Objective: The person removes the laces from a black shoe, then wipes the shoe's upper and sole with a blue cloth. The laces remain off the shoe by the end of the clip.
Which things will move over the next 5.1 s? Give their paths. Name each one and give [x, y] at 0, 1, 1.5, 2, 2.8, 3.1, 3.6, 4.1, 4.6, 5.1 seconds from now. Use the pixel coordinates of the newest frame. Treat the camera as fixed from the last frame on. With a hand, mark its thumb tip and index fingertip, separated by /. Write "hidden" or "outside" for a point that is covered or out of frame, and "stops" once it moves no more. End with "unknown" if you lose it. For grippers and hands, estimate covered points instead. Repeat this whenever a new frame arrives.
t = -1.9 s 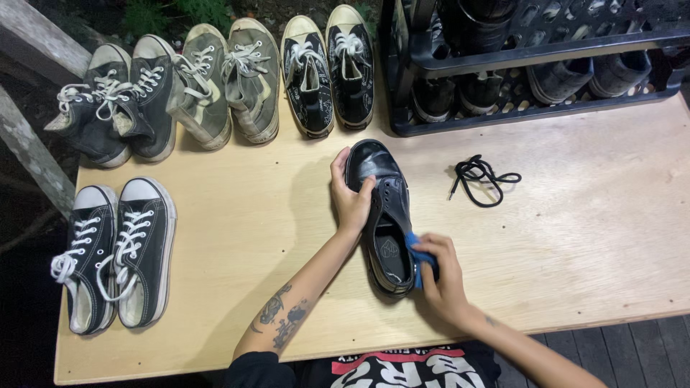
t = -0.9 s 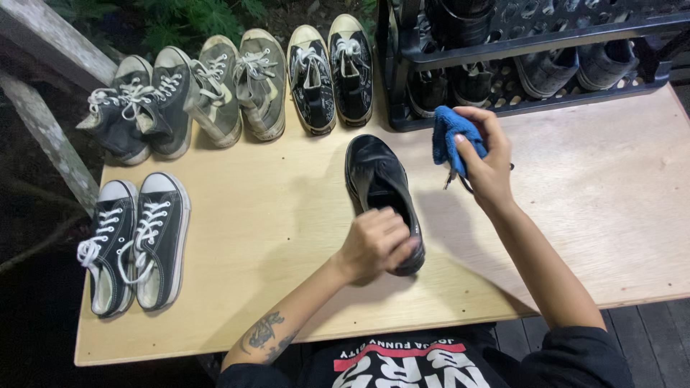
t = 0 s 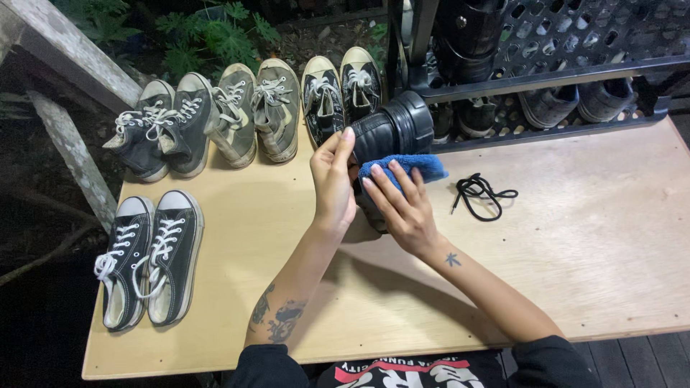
black leather shoe: [386, 151] [391, 164] [387, 148] [388, 155] [402, 179] [407, 175] [359, 175] [351, 185] [358, 185] [346, 176]
blue cloth: [403, 170] [413, 106] [407, 155] [411, 136] [419, 130] [413, 120] [383, 161] [349, 153] [373, 145] [401, 211]
left hand: [348, 133]/[363, 141] [365, 143]/[378, 144] [355, 138]/[366, 146] [358, 142]/[369, 144] [375, 132]/[372, 146] [447, 211]/[368, 129] [339, 154]/[335, 106] [318, 170]/[327, 87] [346, 187]/[350, 96] [311, 186]/[332, 105]
right hand: [381, 196]/[365, 174] [406, 130]/[386, 97] [395, 178]/[379, 152] [382, 171]/[382, 140] [428, 126]/[409, 113] [420, 118]/[402, 105] [393, 164]/[376, 143] [365, 166]/[335, 154] [397, 159]/[369, 131] [414, 219]/[399, 196]

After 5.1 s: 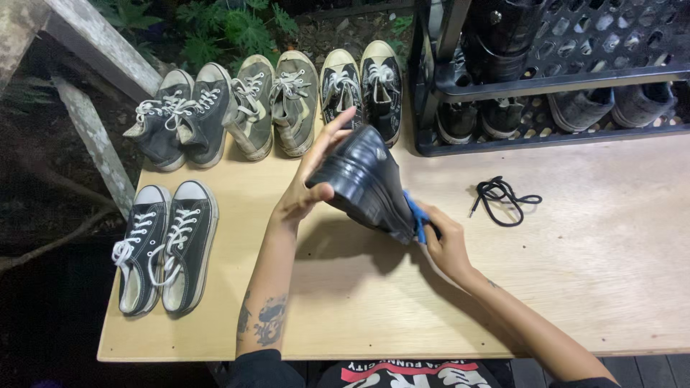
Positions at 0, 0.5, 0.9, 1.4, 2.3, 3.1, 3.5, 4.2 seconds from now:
black leather shoe: [364, 183] [406, 227] [392, 229] [391, 238] [390, 241] [389, 244] [389, 241] [396, 227]
blue cloth: [416, 217] [446, 193] [414, 181] [394, 186] [404, 213] [362, 183] [410, 199] [412, 182]
left hand: [329, 194]/[352, 109] [418, 299]/[393, 202] [415, 312]/[401, 276] [411, 327]/[417, 296] [389, 221]/[360, 187] [392, 226]/[346, 190] [391, 222]/[353, 190] [393, 207]/[363, 175]
right hand: [428, 226]/[415, 201] [447, 198]/[442, 172] [418, 186]/[409, 163] [401, 194]/[388, 173] [414, 230]/[396, 209] [366, 184]/[356, 176] [409, 202]/[404, 187] [413, 187]/[409, 169]

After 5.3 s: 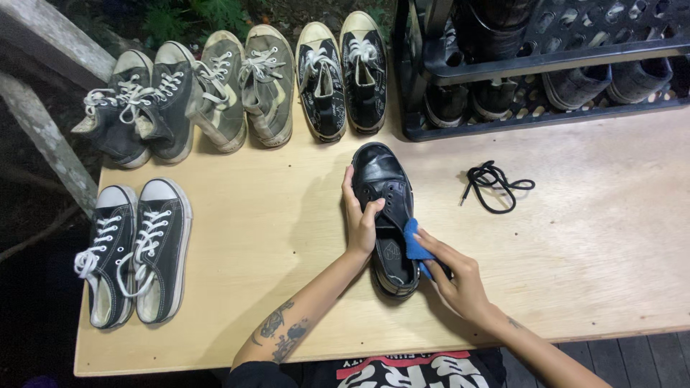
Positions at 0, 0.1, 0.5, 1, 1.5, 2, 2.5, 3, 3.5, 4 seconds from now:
blue cloth: [416, 246] [409, 232] [389, 153] [387, 154] [364, 149] [359, 225] [357, 181] [362, 173] [353, 177] [371, 197]
left hand: [380, 200]/[351, 165] [382, 200]/[351, 165] [385, 199]/[353, 164] [379, 173]/[366, 144] [369, 149]/[359, 142] [365, 222]/[360, 223] [364, 175]/[356, 183] [373, 176]/[360, 181] [359, 162]/[350, 162] [381, 201]/[369, 202]
right hand: [425, 254]/[415, 230] [421, 247]/[409, 224] [398, 165]/[387, 142] [389, 188]/[401, 132] [379, 209]/[408, 155] [379, 209]/[405, 155] [379, 209]/[404, 157] [383, 207]/[403, 159] [380, 207]/[403, 159] [386, 200]/[400, 158]

